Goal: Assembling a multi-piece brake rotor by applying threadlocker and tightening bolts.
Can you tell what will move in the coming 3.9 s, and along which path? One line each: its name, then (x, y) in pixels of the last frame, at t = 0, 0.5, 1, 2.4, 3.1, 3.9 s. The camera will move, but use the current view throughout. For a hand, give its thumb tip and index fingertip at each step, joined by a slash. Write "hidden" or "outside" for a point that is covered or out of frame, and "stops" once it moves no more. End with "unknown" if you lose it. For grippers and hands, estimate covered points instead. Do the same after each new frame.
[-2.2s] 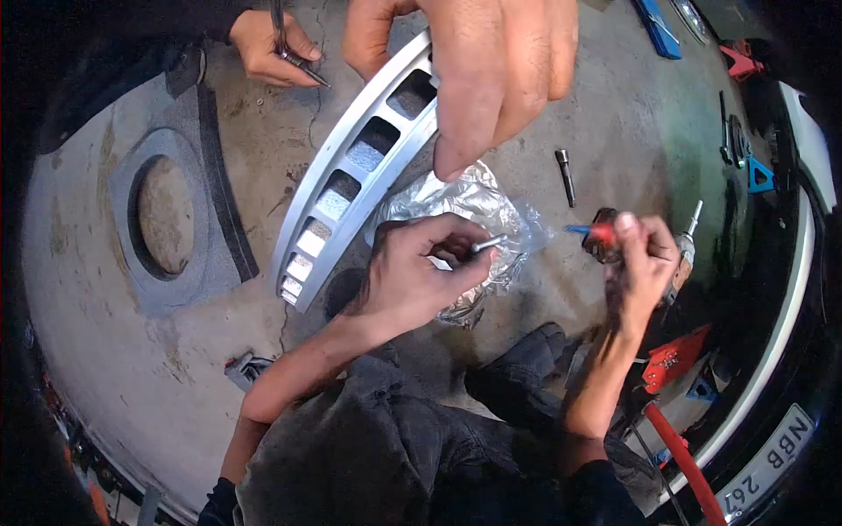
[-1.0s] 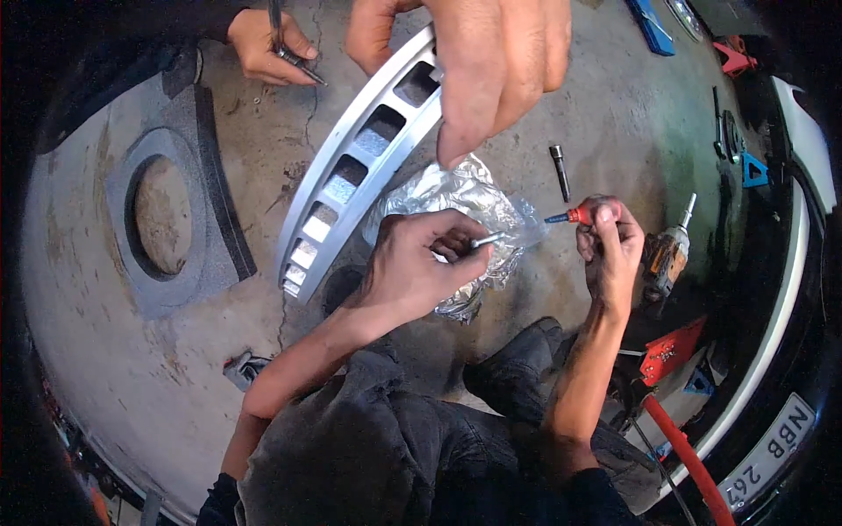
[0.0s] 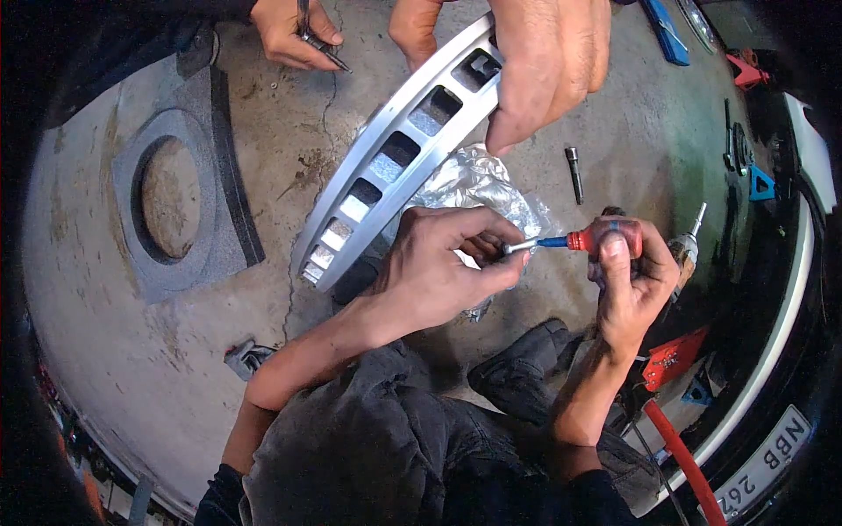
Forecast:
red threadlocker bottle with blue nozzle: (601, 239) (610, 237) (780, 244) (598, 201) (586, 231) (588, 236)
small silver bolt: (521, 246) (519, 245) (498, 237) (495, 228) (523, 234) (521, 234)
left hand: (522, 261)/(515, 241) (521, 261)/(515, 239) (501, 253)/(489, 236) (500, 243)/(491, 229) (526, 243)/(518, 230) (522, 246)/(516, 231)
right hand: (602, 234)/(604, 226) (620, 231)/(628, 229) (797, 261)/(790, 244) (617, 195)/(600, 201) (612, 211)/(601, 217) (605, 220)/(609, 223)

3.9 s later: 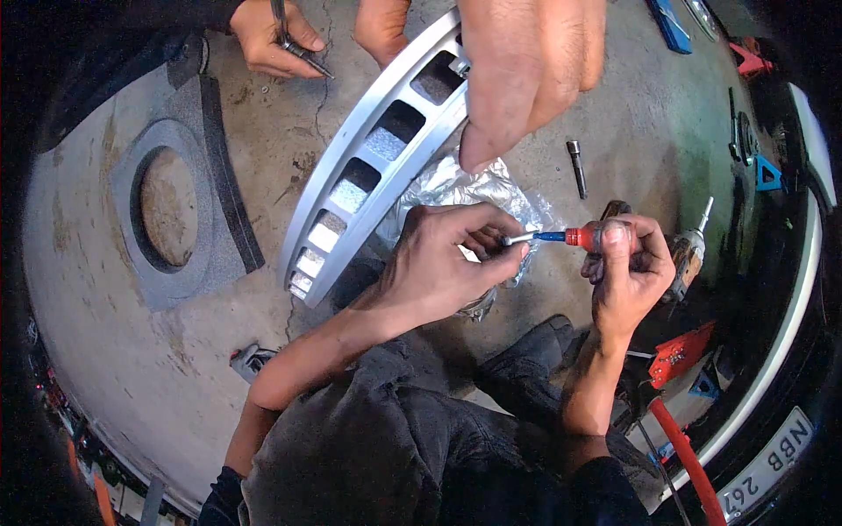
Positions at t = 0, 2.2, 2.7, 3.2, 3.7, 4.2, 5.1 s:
red threadlocker bottle with blue nozzle: (591, 237) (584, 193) stops
drilled vented brake rotor: (374, 158) (380, 101) (369, 98) (370, 101) (392, 104) (384, 109) (406, 122)
left hand: (520, 251)/(514, 234) (377, 85)/(403, 171) (349, 87)/(381, 176) (339, 90)/(373, 178) (398, 97)/(432, 170) (462, 94)/(432, 143) (522, 84)/(533, 139)

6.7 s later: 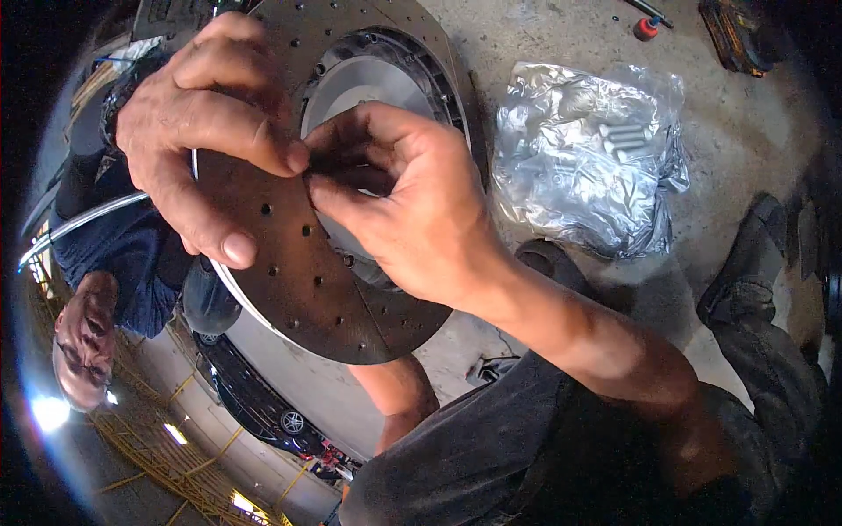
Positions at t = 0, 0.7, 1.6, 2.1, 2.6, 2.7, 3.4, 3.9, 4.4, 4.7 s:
drilled vented brake rotor: (349, 184) (334, 166) (312, 143) (153, 192) (317, 252) (319, 246) (328, 237) stops
orange cordless impact wrench: (743, 39) (743, 39) (743, 39) (743, 39) hidden hidden (541, 197) (539, 195) (464, 237) (451, 251)
left hand: (195, 265)/(206, 268) (149, 241)/(163, 211) (128, 212)/(168, 130) (95, 230)/(78, 132) (374, 338)/(292, 199) (384, 337)/(293, 214) (381, 318)/(308, 223) (389, 318)/(302, 235) stops
right hand: (315, 190)/(312, 157) (326, 188)/(328, 156) (346, 206)/(348, 171) (436, 151)/(455, 123) unknown

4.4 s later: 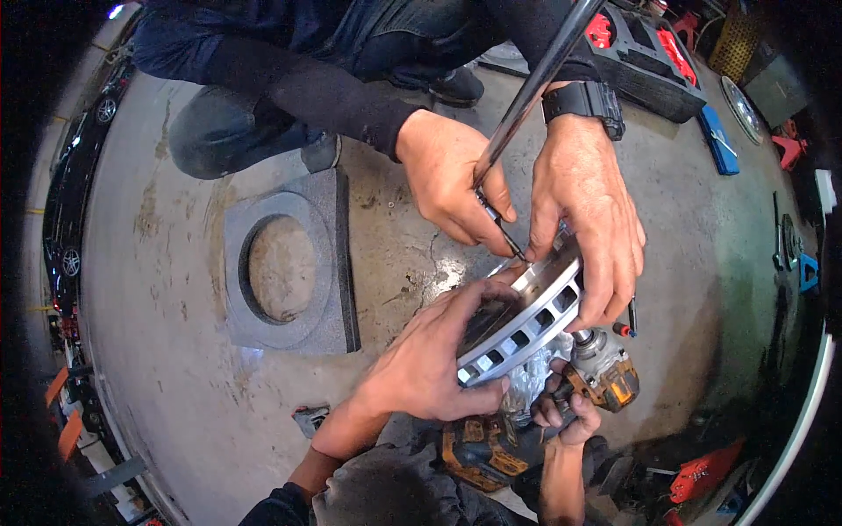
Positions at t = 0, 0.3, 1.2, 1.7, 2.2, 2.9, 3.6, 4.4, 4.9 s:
drilled vented brake rotor: (522, 320) (526, 319) (530, 317) (533, 316) (533, 322) (535, 324) (524, 322) (546, 283) (554, 284)
orange cordless impact wrench: (595, 377) (601, 381) (603, 378) (602, 378) (606, 381) (606, 376) (602, 380) (637, 348) (649, 331)
left hand: (496, 377)/(507, 291) (500, 375)/(508, 289) (506, 375)/(514, 287) (505, 370)/(507, 284) (505, 380)/(508, 294) (490, 388)/(503, 297) (479, 390)/(494, 285) (532, 237)/(541, 266) (532, 237)/(549, 259)
right hand: (580, 402)/(557, 362) (569, 396)/(556, 354) (567, 390)/(562, 348) (564, 389)/(562, 348) (568, 392)/(567, 353) (575, 392)/(567, 350) (558, 397)/(556, 362) (578, 357)/(568, 330) (588, 325)/(577, 299)

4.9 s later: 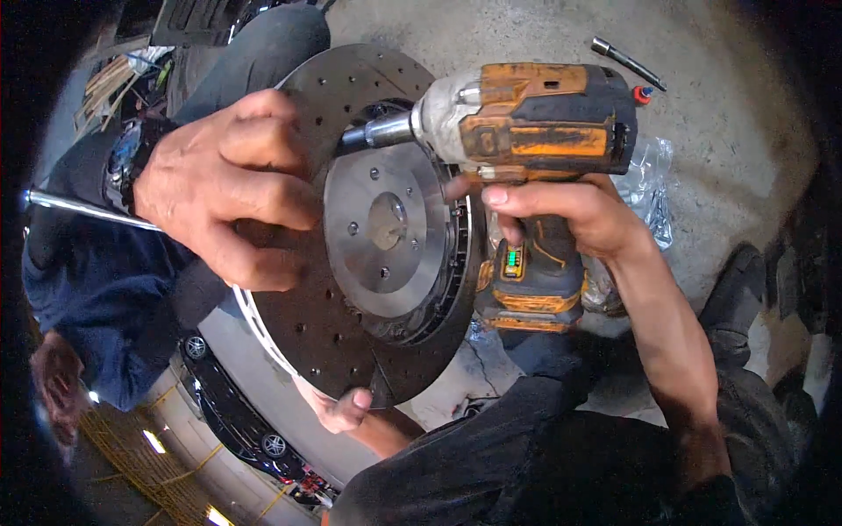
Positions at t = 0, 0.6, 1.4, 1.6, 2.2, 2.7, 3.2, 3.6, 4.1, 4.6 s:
drilled vented brake rotor: (372, 226) (377, 247) (371, 233) stops
orange cordless impact wrench: (537, 138) (521, 131) (500, 113) (502, 110) (507, 134) (510, 139) (518, 144) (521, 147) stops
left hand: (267, 260)/(281, 266) (334, 374)/(267, 286) (304, 267)/(261, 246) (306, 271)/(261, 250) (312, 274)/(266, 252) (315, 275)/(265, 248) (319, 277)/(265, 253) (325, 281)/(268, 254) (325, 284)/(270, 260) (331, 291)/(274, 262)
right hand: (491, 200)/(462, 177) (479, 195)/(448, 167) (462, 176)/(435, 156) (465, 175)/(437, 153) (465, 198)/(452, 181) (467, 197)/(466, 183) (471, 197)/(468, 191) (473, 195)/(478, 192) (474, 204)/(481, 202) (482, 204)/(475, 185)

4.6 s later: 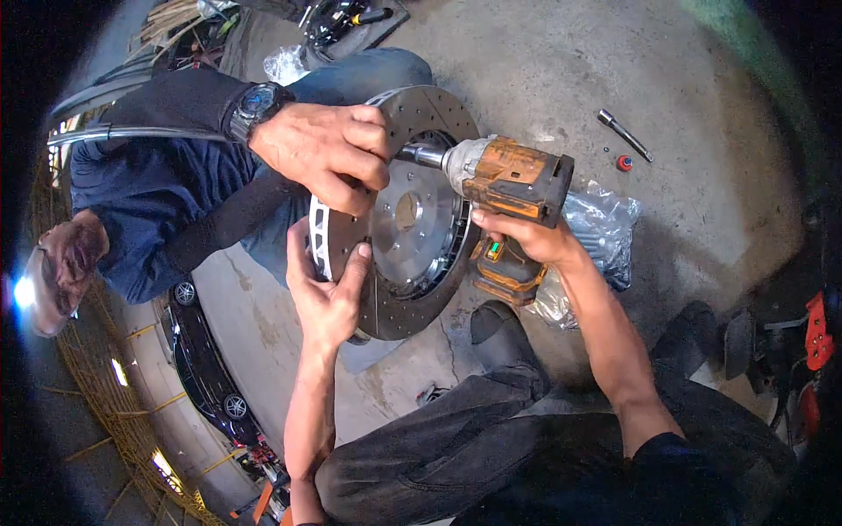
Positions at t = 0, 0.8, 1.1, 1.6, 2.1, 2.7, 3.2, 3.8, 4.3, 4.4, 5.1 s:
orange cordless impact wrench: (513, 187) (511, 184) (521, 183) (552, 169) (530, 170) stops
right hand: (476, 217)/(475, 204) (481, 218)/(477, 184) (491, 210)/(481, 185) (526, 190)/(517, 174) (503, 189)/(491, 177) (502, 187)/(492, 176) (501, 190)/(492, 176) (502, 189)/(498, 180) stops

